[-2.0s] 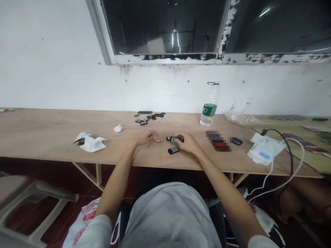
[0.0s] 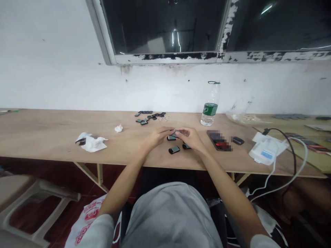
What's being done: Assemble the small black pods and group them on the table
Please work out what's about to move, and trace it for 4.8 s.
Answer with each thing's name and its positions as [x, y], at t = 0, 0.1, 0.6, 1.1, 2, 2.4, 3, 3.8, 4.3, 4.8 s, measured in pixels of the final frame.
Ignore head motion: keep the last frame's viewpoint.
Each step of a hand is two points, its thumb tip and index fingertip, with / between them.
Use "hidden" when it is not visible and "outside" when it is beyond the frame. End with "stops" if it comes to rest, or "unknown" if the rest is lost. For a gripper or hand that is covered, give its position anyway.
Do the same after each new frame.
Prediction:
small black pod: [175, 133] [175, 133] [175, 134] [175, 142] [174, 145] stops
small black pod: [172, 138] [172, 138] [172, 138] [172, 138] [172, 138] [171, 138] [170, 140] [173, 135] [175, 133] [177, 132]
left hand: [165, 135]/[175, 133] [165, 134]/[175, 133] [168, 134]/[173, 131] [157, 136]/[158, 133] [151, 135]/[156, 134] [158, 135]/[160, 134] [164, 137]/[167, 137] [167, 134]/[173, 133] [167, 136]/[176, 132] [169, 132]/[175, 131]
right hand: [175, 133]/[174, 132] [175, 133]/[174, 131] [176, 134]/[177, 132] [176, 140]/[176, 139] [175, 136]/[172, 136] [173, 139]/[174, 139] [171, 142]/[174, 142] [172, 135]/[171, 134] [176, 133]/[174, 131] [176, 132]/[174, 129]

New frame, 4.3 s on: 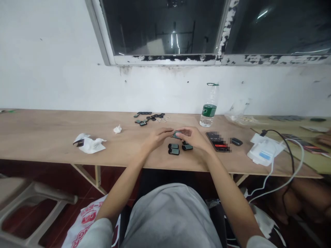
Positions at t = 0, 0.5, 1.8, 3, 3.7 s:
left hand: [167, 137]/[175, 133] [168, 133]/[174, 132] [150, 143]/[153, 139] [152, 138]/[153, 138] [174, 152]/[175, 149]
right hand: [176, 134]/[174, 132] [176, 134]/[174, 130] [176, 141]/[171, 141] [184, 148]/[179, 141] [187, 153]/[181, 141]

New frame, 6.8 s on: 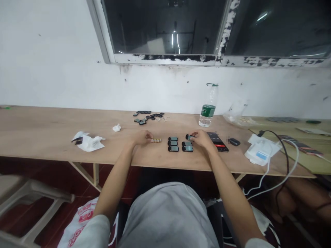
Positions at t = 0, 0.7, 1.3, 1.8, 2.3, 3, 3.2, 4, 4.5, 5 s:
small black pod: [187, 144] [187, 144] [187, 144] [187, 144] [187, 144] [187, 144] [187, 144] [179, 135] [178, 136] [183, 138]
small black pod: [190, 136] [185, 134] [175, 134] [175, 135] [194, 138] [186, 136] stops
small metallic insert: [152, 141] [151, 140] [170, 133] [171, 134] hidden hidden hidden hidden hidden hidden
small metallic insert: [154, 141] [154, 141] [154, 141] [154, 141] [154, 141] [154, 141] [157, 139] [172, 134] [174, 136] hidden
left hand: [152, 141]/[152, 140] [151, 141]/[151, 139] [172, 136]/[175, 133] [174, 138]/[171, 133] [162, 133]/[161, 130] [156, 142]/[155, 137] unknown
right hand: [190, 138]/[190, 136] [186, 134]/[187, 132] [177, 132]/[177, 132] [176, 135]/[175, 133] [195, 135]/[195, 135] [188, 142]/[188, 142] [188, 144]/[189, 145] [180, 134]/[180, 134] [178, 135]/[178, 135] [184, 136]/[182, 137]

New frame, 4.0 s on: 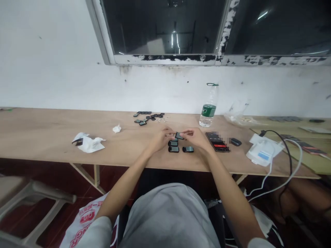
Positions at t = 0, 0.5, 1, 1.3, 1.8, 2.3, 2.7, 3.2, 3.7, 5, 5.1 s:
small black pod: [188, 149] [188, 149] [188, 149] [188, 149] [188, 149] [188, 149] [187, 148] [184, 142] [178, 136] [176, 138] [179, 140]
small black pod: [179, 136] [178, 137] [183, 139] [187, 141] stops
small metallic insert: [156, 141] [156, 141] [156, 141] [156, 141] [156, 141] [155, 141] [155, 141] [154, 141] [168, 135] [172, 138] hidden
left hand: [175, 137]/[176, 134] [176, 138]/[174, 136] [173, 137]/[171, 134] [165, 135]/[163, 133] [159, 134]/[157, 133] [154, 144]/[154, 141] [155, 144]/[155, 141] [153, 143]/[153, 142] [169, 136]/[170, 134] [175, 142]/[174, 136] [173, 140]/[171, 135]
right hand: [180, 134]/[180, 135] [178, 136]/[178, 136] [184, 137]/[183, 137] [188, 140]/[188, 140] [191, 139]/[184, 139] [189, 147]/[189, 146] [188, 151]/[190, 147] [184, 142]/[184, 139] [180, 135]/[180, 134] [176, 137]/[177, 136] [180, 138]/[181, 137]

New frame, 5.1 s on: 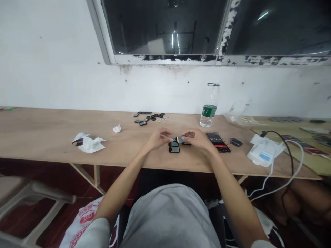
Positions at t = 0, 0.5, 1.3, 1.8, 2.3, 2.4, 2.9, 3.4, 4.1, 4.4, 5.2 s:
small black pod: [174, 149] [174, 149] [174, 149] [172, 147] [174, 140] [174, 139] [173, 140] [174, 146] [174, 150] stops
small black pod: [174, 144] [174, 144] [174, 144] [174, 144] [174, 144] [174, 144] [174, 144] [174, 144] [174, 144] [174, 144] [173, 137]
small black pod: [179, 140] [188, 147] hidden hidden [185, 148] stops
small metallic insert: [158, 141] [158, 141] [157, 140] [157, 140] [168, 136] [167, 136] [169, 139] hidden hidden hidden hidden
small metallic insert: [159, 141] [159, 141] [159, 141] [159, 141] [159, 141] [159, 141] [159, 141] [159, 141] [159, 141] [159, 141] [168, 136]
left hand: [173, 140]/[172, 135] [159, 141]/[157, 137] [156, 144]/[155, 143] [156, 142]/[155, 141] [169, 139]/[170, 137] [170, 139]/[171, 137] [169, 141]/[170, 138] [169, 140]/[167, 136] [160, 145]/[158, 143] [160, 144]/[157, 143] [170, 138]/[170, 136]
right hand: [181, 138]/[182, 137] [187, 148]/[192, 146] [175, 150]/[180, 151] [174, 148]/[176, 146] [174, 138]/[175, 137] [174, 138]/[175, 137] [173, 139]/[173, 138] [174, 145]/[174, 145] [176, 143]/[177, 145] [174, 144]/[178, 147] [175, 136]/[175, 135]

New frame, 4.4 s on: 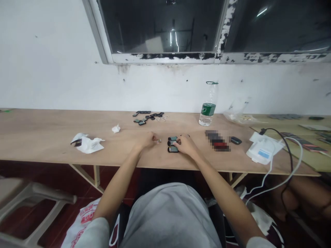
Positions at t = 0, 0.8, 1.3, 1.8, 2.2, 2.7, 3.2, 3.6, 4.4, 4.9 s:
small black pod: [173, 143] [172, 136] [172, 136] [172, 137] [172, 138] [175, 142] [173, 144] stops
small metallic insert: [158, 141] [167, 136] [167, 135] [169, 136] hidden hidden hidden hidden hidden hidden
small metallic insert: [160, 141] [160, 141] [160, 141] [160, 141] [160, 141] [160, 141] [160, 141] [160, 141] [168, 135] [169, 137]
left hand: [159, 143]/[156, 142] [169, 137]/[169, 135] [170, 137]/[170, 134] [171, 139]/[168, 136] [170, 141]/[167, 138] [164, 137]/[163, 135] unknown
right hand: [173, 143]/[177, 146] [174, 135]/[174, 134] [173, 134]/[174, 134] [173, 136]/[173, 135] [172, 137]/[172, 136] [177, 140]/[176, 140] [178, 140]/[173, 140] [180, 140]/[175, 141] [174, 136]/[173, 133] [173, 138]/[172, 135]

